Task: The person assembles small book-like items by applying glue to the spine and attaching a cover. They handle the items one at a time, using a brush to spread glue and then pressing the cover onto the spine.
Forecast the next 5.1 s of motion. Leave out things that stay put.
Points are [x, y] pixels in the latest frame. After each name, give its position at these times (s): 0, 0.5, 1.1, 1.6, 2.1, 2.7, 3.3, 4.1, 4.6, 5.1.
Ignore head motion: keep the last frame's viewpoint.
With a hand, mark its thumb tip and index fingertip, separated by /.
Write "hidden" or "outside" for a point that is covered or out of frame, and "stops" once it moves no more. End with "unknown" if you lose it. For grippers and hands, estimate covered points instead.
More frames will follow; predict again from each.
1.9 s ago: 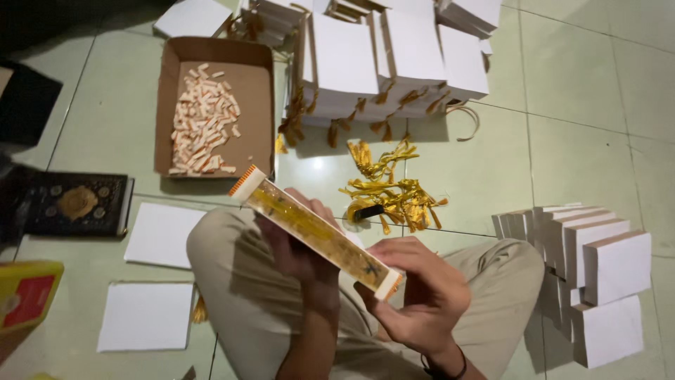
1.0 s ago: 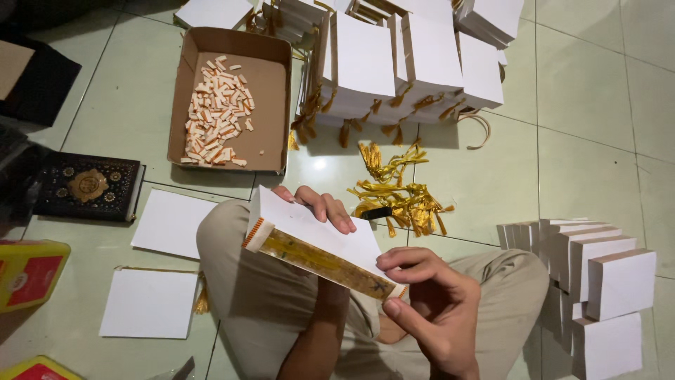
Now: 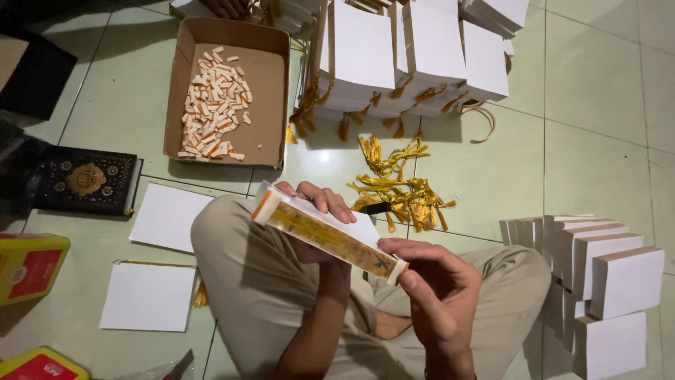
white book block with glued spine and orange headbands: [328, 232] [316, 237] [330, 190] [351, 180] [346, 173] [350, 173] [350, 179] [352, 180] [360, 176] [369, 170]
left hand: [311, 233]/[298, 204] [286, 239]/[286, 205] [283, 193]/[317, 173] [301, 188]/[307, 179] [303, 184]/[297, 174] [310, 182]/[306, 169] [307, 186]/[312, 171] [308, 187]/[313, 173] [321, 180]/[314, 166] [343, 169]/[329, 169]
right hand: [407, 282]/[398, 261] [397, 282]/[401, 269] [413, 271]/[417, 231] [438, 202]/[435, 187] [433, 186]/[435, 178] [430, 201]/[437, 196] [426, 212]/[434, 214] [427, 221]/[430, 214] [425, 223]/[438, 210] [418, 204]/[429, 185]

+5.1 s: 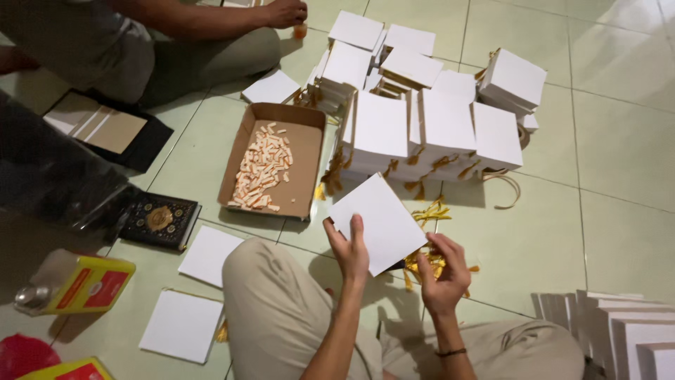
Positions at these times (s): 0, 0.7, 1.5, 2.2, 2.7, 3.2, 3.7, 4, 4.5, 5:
left hand: [355, 222]/[345, 221] [378, 227]/[359, 216] [384, 231]/[374, 230] [386, 233]/[376, 229] [375, 231]/[364, 226] [376, 229]/[367, 224] [377, 228]/[367, 223] [377, 230]/[366, 225] [373, 230]/[363, 226] [379, 233]/[368, 231]

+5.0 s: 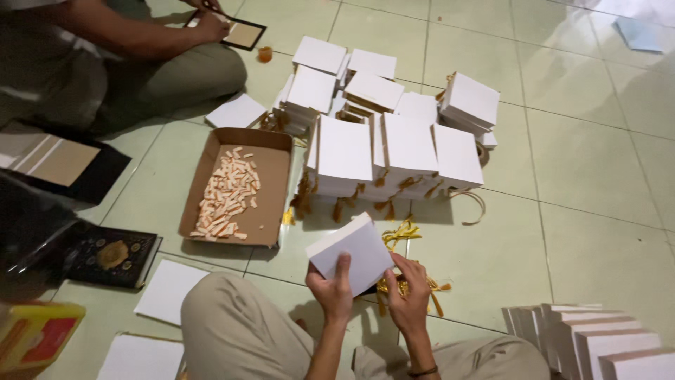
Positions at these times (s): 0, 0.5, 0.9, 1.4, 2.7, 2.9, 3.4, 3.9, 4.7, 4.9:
white book block with glued spine and orange headbands: [350, 255] [355, 254] [357, 253] [353, 257] [354, 253] [357, 255] [361, 259] [364, 270] [370, 256] [366, 254]
left hand: [345, 259]/[335, 257] [349, 258]/[338, 252] [353, 256]/[342, 250] [348, 258]/[338, 251] [345, 256]/[335, 248] [343, 259]/[336, 252] [359, 269]/[340, 250] [356, 277]/[352, 254] [361, 267]/[357, 258] [361, 261]/[340, 250]
right hand: [389, 278]/[392, 260] [386, 280]/[395, 257] [387, 279]/[396, 260] [385, 280]/[392, 266] [392, 281]/[406, 263] [390, 286]/[398, 266] [386, 297]/[395, 280] [391, 302]/[403, 286] [396, 291]/[407, 279] [399, 294]/[404, 285]

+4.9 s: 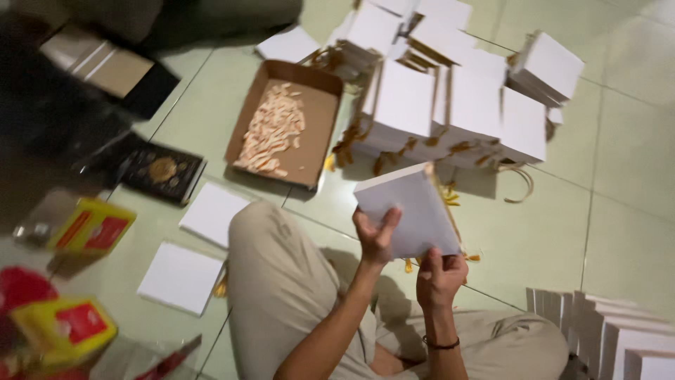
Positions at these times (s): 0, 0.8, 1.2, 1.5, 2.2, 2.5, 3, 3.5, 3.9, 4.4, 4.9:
white book block with glued spine and orange headbands: [407, 211] [243, 151] [198, 182] [218, 190] [194, 220] [160, 196] [161, 232] [151, 246] [152, 257] [160, 262] [154, 266]
white book block with gold tassel: [180, 278] [180, 278] [175, 285] [164, 293] [146, 294] [146, 294] [142, 319] [144, 328] [143, 336] [148, 334] [156, 322]
left hand: [403, 216]/[382, 202] [158, 214]/[172, 196] [209, 255]/[166, 244] [191, 267]/[150, 256] [161, 237]/[159, 237] [157, 242]/[161, 238] [190, 288]/[190, 296] [190, 298]/[182, 304] [180, 304]/[177, 309] [174, 309]/[168, 319] [185, 305]/[163, 286]
right hand: [432, 256]/[438, 248] [267, 154]/[270, 153] [198, 167]/[207, 165] [217, 171]/[224, 175] [218, 211]/[222, 208] [171, 192]/[185, 192] [183, 241]/[188, 248] [171, 251]/[180, 256] [170, 259]/[177, 267] [175, 275]/[192, 271] [185, 280]/[192, 279]

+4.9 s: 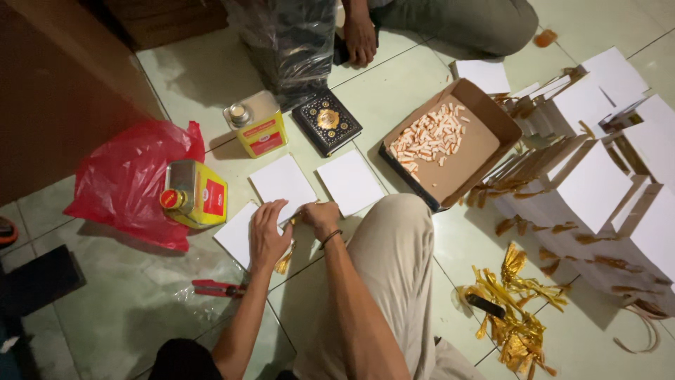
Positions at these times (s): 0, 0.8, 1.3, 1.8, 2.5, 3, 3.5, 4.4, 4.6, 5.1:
white book block with brown spine and yellow ribbon: [594, 187] [594, 187] [594, 187] [606, 181] [575, 217] [577, 272] [563, 288] stops
left hand: [290, 232]/[288, 207] [349, 178]/[350, 166] [588, 256]/[605, 239] [548, 196]/[547, 181] [559, 215]/[534, 200] [557, 272]/[551, 255] [555, 285]/[554, 272] stops
right hand: [301, 213]/[305, 215] [356, 179]/[378, 148] [586, 285]/[614, 277] [557, 218]/[589, 191] [546, 248]/[554, 229] [562, 302]/[560, 287] [540, 305]/[538, 299] stops

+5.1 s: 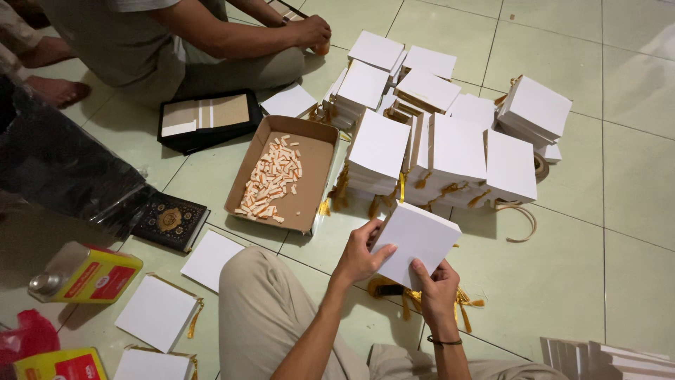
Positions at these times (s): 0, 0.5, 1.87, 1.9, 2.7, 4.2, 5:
white book block with brown spine and yellow ribbon: [413, 246] [413, 245] [416, 249] [416, 249] [413, 249] [433, 249] [449, 249]
left hand: [397, 251]/[392, 241] [398, 252]/[393, 240] [405, 253]/[397, 240] [404, 253]/[396, 241] [403, 252]/[398, 235] [414, 249]/[405, 232] [399, 240]/[420, 247]
right hand: [416, 267]/[419, 261] [416, 268]/[418, 262] [428, 264]/[425, 258] [428, 263]/[424, 258] [424, 264]/[421, 258] [447, 263]/[444, 266] [471, 260]/[456, 260]

